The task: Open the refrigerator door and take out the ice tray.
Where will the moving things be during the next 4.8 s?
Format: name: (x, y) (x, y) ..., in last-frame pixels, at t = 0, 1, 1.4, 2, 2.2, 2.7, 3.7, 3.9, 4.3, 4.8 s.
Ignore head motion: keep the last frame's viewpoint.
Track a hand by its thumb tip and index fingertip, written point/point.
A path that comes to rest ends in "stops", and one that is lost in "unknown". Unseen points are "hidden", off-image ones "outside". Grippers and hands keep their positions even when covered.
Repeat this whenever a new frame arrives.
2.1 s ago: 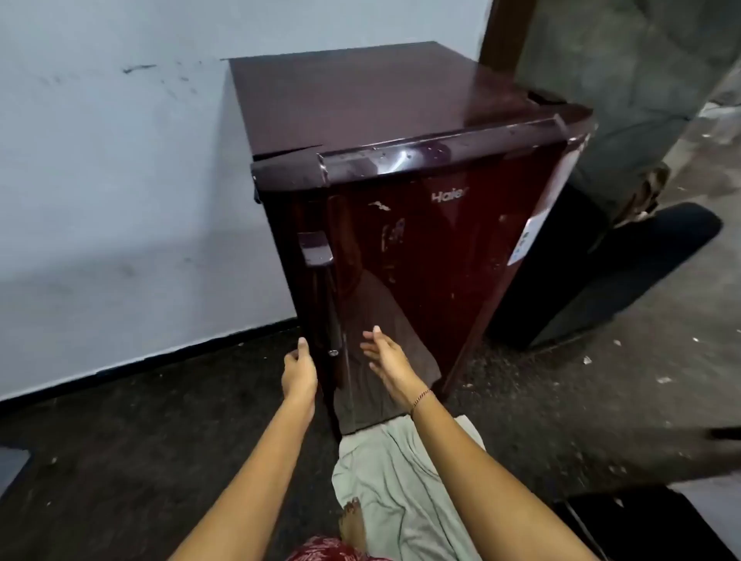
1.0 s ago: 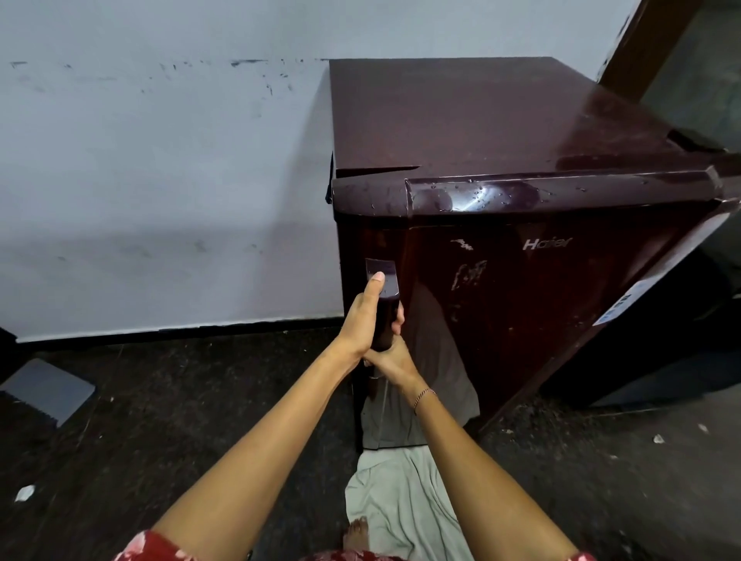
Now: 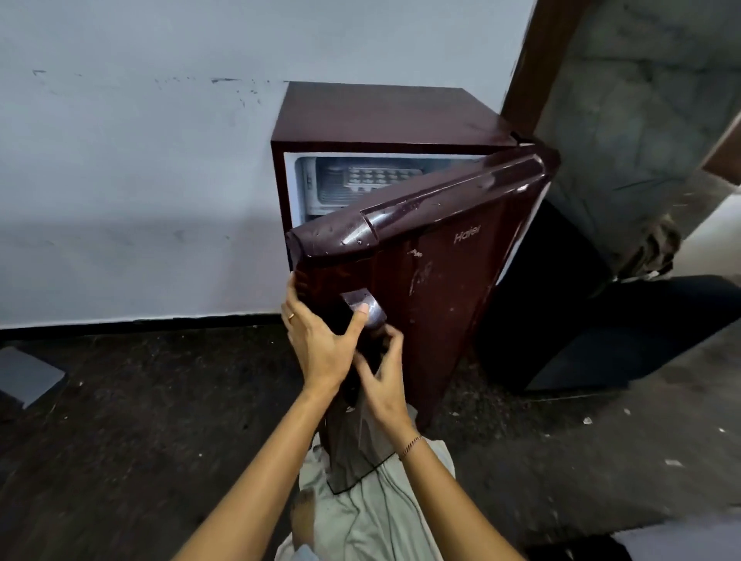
maroon refrigerator door: (417, 301) (510, 393) (545, 390) (569, 375) (576, 344) stops
left hand: (366, 303)/(296, 274) (592, 357)/(576, 340) (722, 353)/outside outside (618, 334)/(613, 293) (425, 314)/(413, 289) (377, 208)/(368, 194) (372, 185)/(361, 171) (364, 175)/(354, 177) (355, 184)/(352, 184)
right hand: (351, 349)/(369, 328) (637, 363)/(657, 338) outside outside (685, 355)/(688, 327) (460, 320)/(459, 316) (413, 206)/(416, 199) (413, 181)/(421, 173) (407, 172)/(418, 171) (409, 176)/(423, 174)

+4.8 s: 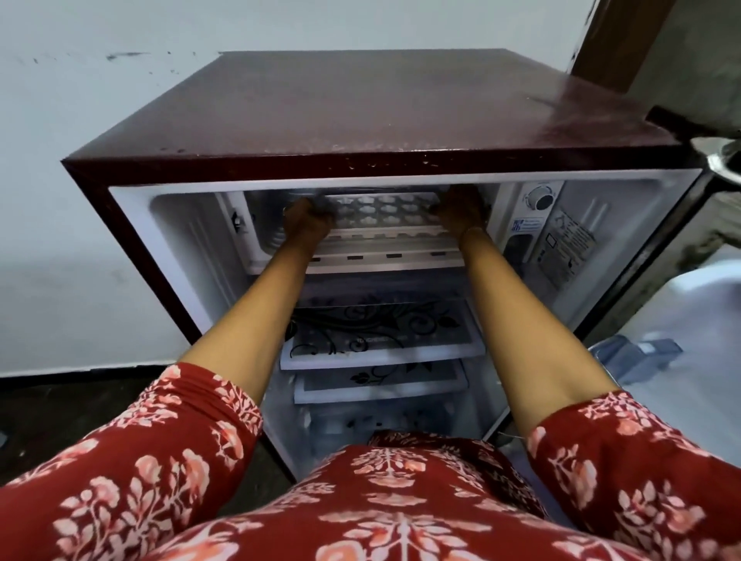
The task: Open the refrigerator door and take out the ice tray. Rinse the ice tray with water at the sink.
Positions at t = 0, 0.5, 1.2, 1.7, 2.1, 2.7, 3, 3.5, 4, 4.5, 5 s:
white plastic ice tray: (380, 212) (381, 245) (380, 418) outside outside outside hidden hidden hidden hidden hidden
left hand: (331, 217)/(327, 216) (317, 240)/(305, 241) (304, 415)/(277, 383) outside outside outside unknown
right hand: (422, 200)/(446, 194) (440, 237)/(462, 243) (472, 416)/(496, 417) outside outside unknown

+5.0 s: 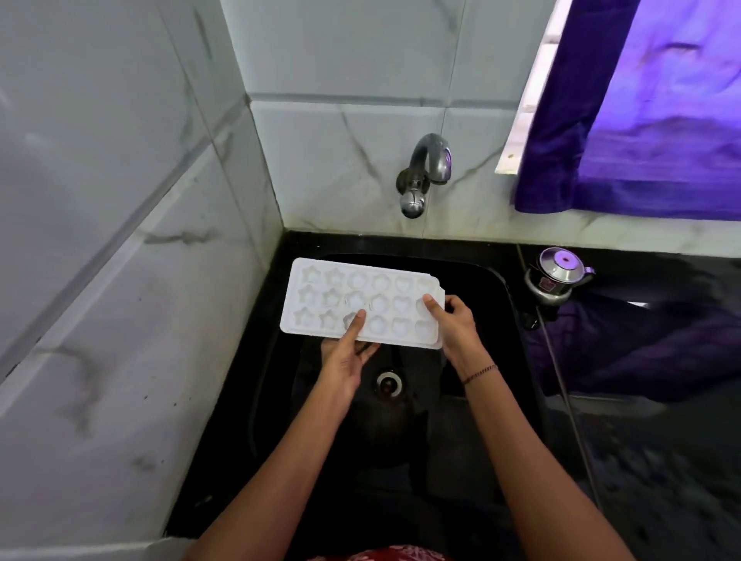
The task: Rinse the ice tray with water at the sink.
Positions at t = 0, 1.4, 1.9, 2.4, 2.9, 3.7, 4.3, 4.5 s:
white plastic ice tray: (362, 303) (367, 284) (370, 307) (365, 295) (363, 288) (362, 290) (365, 284) (367, 277)
left hand: (368, 314)/(356, 306) (371, 291)/(359, 287) (375, 313)/(362, 311) (369, 300)/(355, 299) (368, 294)/(355, 293) (367, 297)/(354, 294) (368, 290)/(356, 288) (370, 284)/(358, 280)
right hand: (424, 296)/(429, 303) (408, 201)/(430, 204) (422, 265)/(420, 262) (443, 281)/(422, 275) (438, 280)/(417, 268) (432, 225)/(430, 234) (407, 202)/(415, 207) (402, 196)/(416, 208)

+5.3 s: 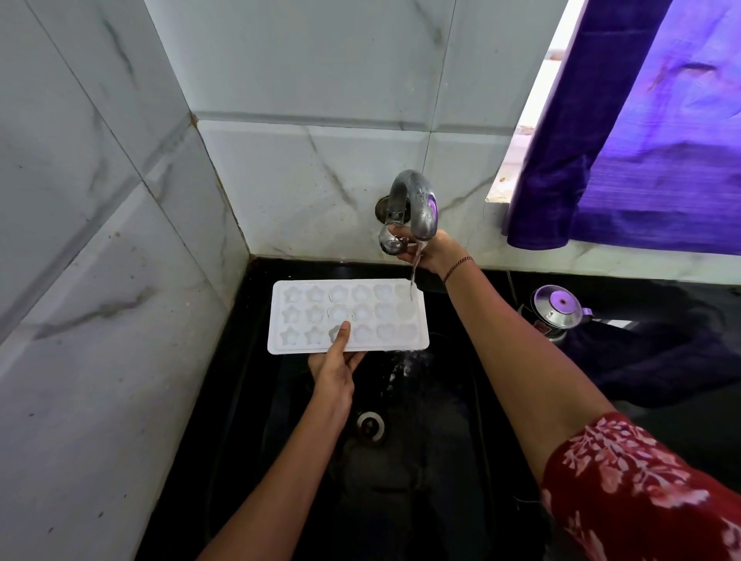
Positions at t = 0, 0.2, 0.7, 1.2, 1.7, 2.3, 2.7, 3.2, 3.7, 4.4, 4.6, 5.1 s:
white plastic ice tray: (347, 316) (346, 313) (335, 325) (346, 310) (342, 296) (340, 296) (357, 308) (362, 318) (364, 309) (372, 301) (373, 299) (382, 297)
left hand: (352, 324)/(337, 319) (351, 323)/(337, 317) (341, 334)/(327, 331) (352, 318)/(337, 317) (349, 301)/(334, 299) (348, 306)/(330, 302) (365, 322)/(348, 313) (356, 324)/(350, 322) (365, 329)/(354, 312) (379, 323)/(373, 313) (381, 322)/(373, 310) (388, 320)/(379, 306)
right hand: (385, 232)/(395, 240) (385, 235)/(396, 241) (429, 329)/(414, 313) (439, 352)/(419, 327) (428, 335)/(412, 312) (412, 353)/(407, 329) (412, 337)/(409, 316) (424, 321)/(408, 317) (400, 327)/(406, 317) (407, 332)/(411, 324) stops

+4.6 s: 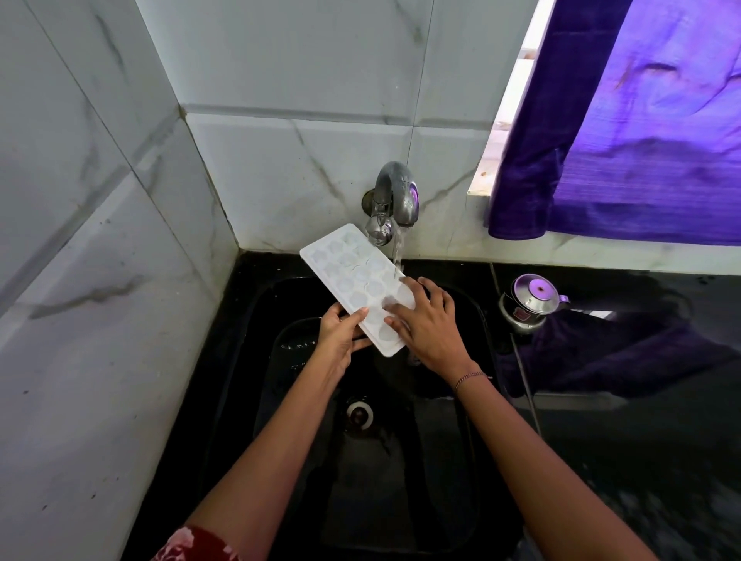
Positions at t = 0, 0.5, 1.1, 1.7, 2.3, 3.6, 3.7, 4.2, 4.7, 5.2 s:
white plastic ice tray: (360, 288) (369, 286) (376, 277) (369, 279) (355, 323) (367, 312) (369, 312) (378, 306) (377, 301) (387, 298)
left hand: (368, 310)/(361, 299) (375, 308)/(366, 295) (383, 298)/(373, 290) (374, 303)/(364, 290) (352, 346)/(340, 331) (367, 329)/(357, 316) (372, 329)/(362, 317) (380, 321)/(370, 309) (376, 315)/(367, 301) (379, 307)/(378, 299)
right hand: (389, 316)/(391, 310) (392, 318)/(396, 310) (392, 319)/(396, 309) (380, 332)/(387, 315) (389, 347)/(384, 328) (407, 309)/(391, 295) (410, 308)/(395, 292) (410, 330)/(390, 301) (409, 323)/(390, 300) (410, 334)/(389, 305)

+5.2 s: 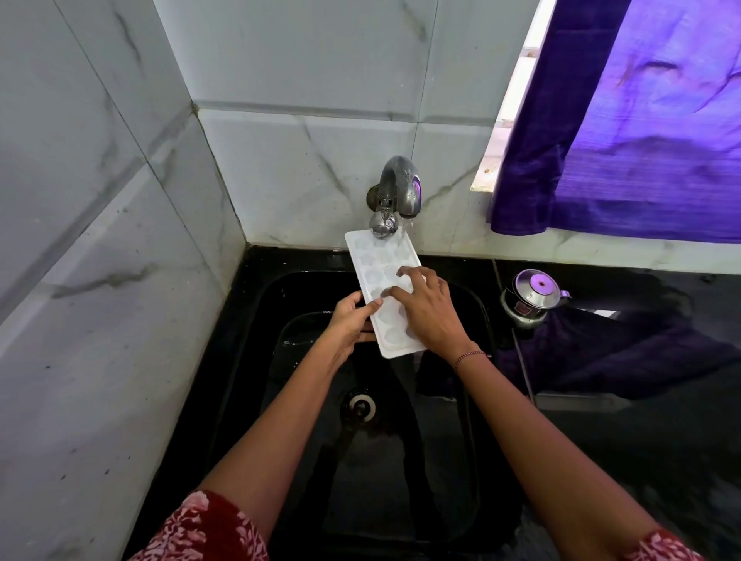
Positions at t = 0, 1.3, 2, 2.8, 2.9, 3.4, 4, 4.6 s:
white plastic ice tray: (390, 290) (380, 305) (355, 329) (376, 319) (377, 318) (389, 308) (389, 308) (397, 309)
left hand: (382, 298)/(381, 291) (364, 316)/(361, 303) (335, 339)/(334, 327) (349, 322)/(355, 317) (350, 320)/(356, 317) (363, 307)/(367, 305) (365, 306)/(369, 303) (371, 307)/(377, 304)
right hand: (412, 325)/(392, 297) (396, 323)/(373, 299) (392, 327)/(381, 311) (393, 313)/(397, 297) (393, 312)/(395, 297) (400, 294)/(397, 282) (391, 300)/(394, 291) (394, 297)/(400, 289)

